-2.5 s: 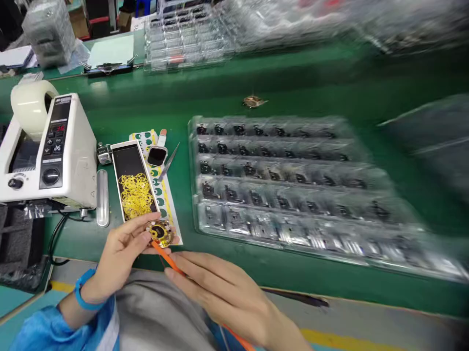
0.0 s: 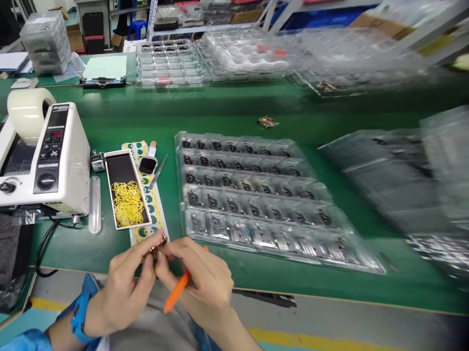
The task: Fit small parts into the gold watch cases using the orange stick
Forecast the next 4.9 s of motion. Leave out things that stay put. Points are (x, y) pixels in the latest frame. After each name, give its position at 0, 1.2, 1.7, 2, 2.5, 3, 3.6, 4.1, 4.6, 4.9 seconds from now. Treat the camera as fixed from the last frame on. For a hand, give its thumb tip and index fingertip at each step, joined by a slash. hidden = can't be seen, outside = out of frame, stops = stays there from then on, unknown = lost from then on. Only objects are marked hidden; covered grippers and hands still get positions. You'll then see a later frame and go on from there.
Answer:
orange stick: (182, 284) (246, 252) (228, 211) (180, 279) (202, 258) (181, 241) (176, 240) (173, 243) (167, 237) (194, 313)
gold watch case: (156, 249) (136, 230) (148, 231) (162, 234) (142, 245) (141, 243) (142, 238) (143, 239) (142, 239) (135, 246)
small gray and black watch part: hidden hidden hidden hidden (159, 249) (143, 246) (143, 239) (145, 241) hidden hidden
left hand: (150, 255)/(164, 231) (140, 232)/(135, 218) (153, 245)/(151, 221) (175, 257)/(177, 262) (143, 254)/(140, 225) (141, 254)/(144, 226) (145, 243)/(147, 225) (152, 243)/(148, 228) (147, 240)/(146, 236) (140, 246)/(138, 249)
right hand: (164, 251)/(161, 262) (218, 222)/(201, 225) (230, 211)/(214, 213) (196, 263)/(172, 256) (167, 246)/(162, 258) (150, 241)/(150, 252) (151, 234)/(150, 247) (154, 238)/(151, 249) (151, 235)/(150, 245) (155, 274)/(145, 284)

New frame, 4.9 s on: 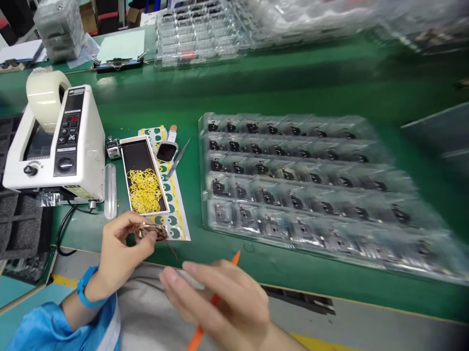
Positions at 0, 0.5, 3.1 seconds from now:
orange stick: (215, 300) (196, 273) (236, 267)
gold watch case: (150, 232) (160, 243) (178, 244)
left hand: (156, 232)/(153, 235) (168, 242)/(169, 229) (107, 234)/(108, 258)
right hand: (172, 259)/(161, 268) (174, 242)/(167, 238) (198, 265)/(176, 271)

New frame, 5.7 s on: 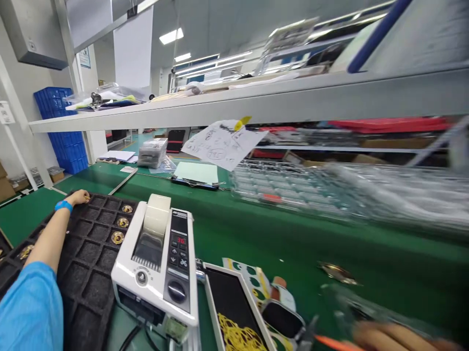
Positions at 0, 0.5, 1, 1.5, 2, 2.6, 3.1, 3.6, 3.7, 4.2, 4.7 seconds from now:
gold watch case: hidden (112, 226) outside outside outside outside outside outside outside outside outside
left hand: (98, 192)/(96, 190) (111, 220)/(108, 206) outside outside outside outside outside outside outside outside outside

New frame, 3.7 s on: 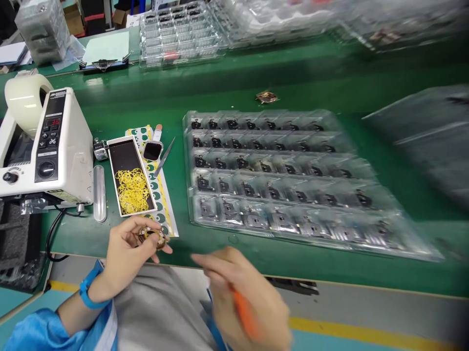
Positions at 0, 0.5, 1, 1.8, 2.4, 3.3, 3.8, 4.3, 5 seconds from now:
orange stick: (242, 309) (184, 255) (175, 237) (224, 180) (227, 237) (226, 230) (209, 226) (181, 226) (206, 276)
gold watch case: (152, 237) (155, 239) (130, 222) (128, 232) (162, 215) (168, 223) (164, 223) (155, 215) (144, 220)
small gray and black watch part: hidden hidden hidden (200, 177) (180, 227) (171, 224) (163, 224) hidden hidden
left hand: (165, 238)/(160, 230) (153, 247)/(165, 222) (133, 232)/(132, 209) (127, 235)/(131, 221) (178, 229)/(182, 236) (164, 235)/(169, 205) (158, 235)/(164, 205) (160, 216)/(157, 210) (153, 220)/(146, 223)
right hand: (207, 267)/(185, 258) (169, 233)/(162, 237) (142, 226)/(150, 242) (212, 178)/(201, 183) (181, 227)/(171, 225) (182, 222)/(181, 236) (171, 219)/(171, 235) (164, 215)/(168, 222) (171, 233)/(164, 232)

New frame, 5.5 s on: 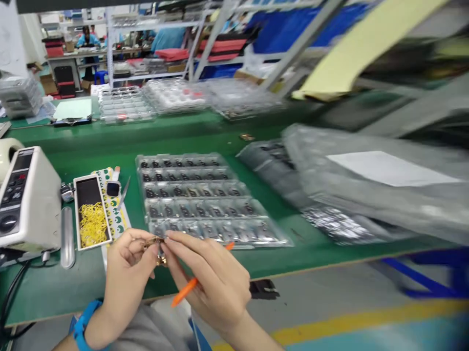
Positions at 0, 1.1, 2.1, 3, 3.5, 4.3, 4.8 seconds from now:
orange stick: (196, 280) outside (266, 305) (142, 286) (161, 284) (193, 281) (213, 293)
gold watch case: (158, 250) (274, 287) (193, 283) (111, 283) (127, 284) (158, 285) (177, 294)
left hand: (168, 243)/(155, 243) (254, 277)/(266, 264) (200, 279)/(186, 269) (105, 286)/(107, 261) outside/(17, 276) (143, 287)/(135, 315) (170, 288)/(162, 315)
right hand: (167, 245)/(160, 243) (334, 320)/(292, 289) (210, 273)/(203, 278) (112, 285)/(115, 300) unknown

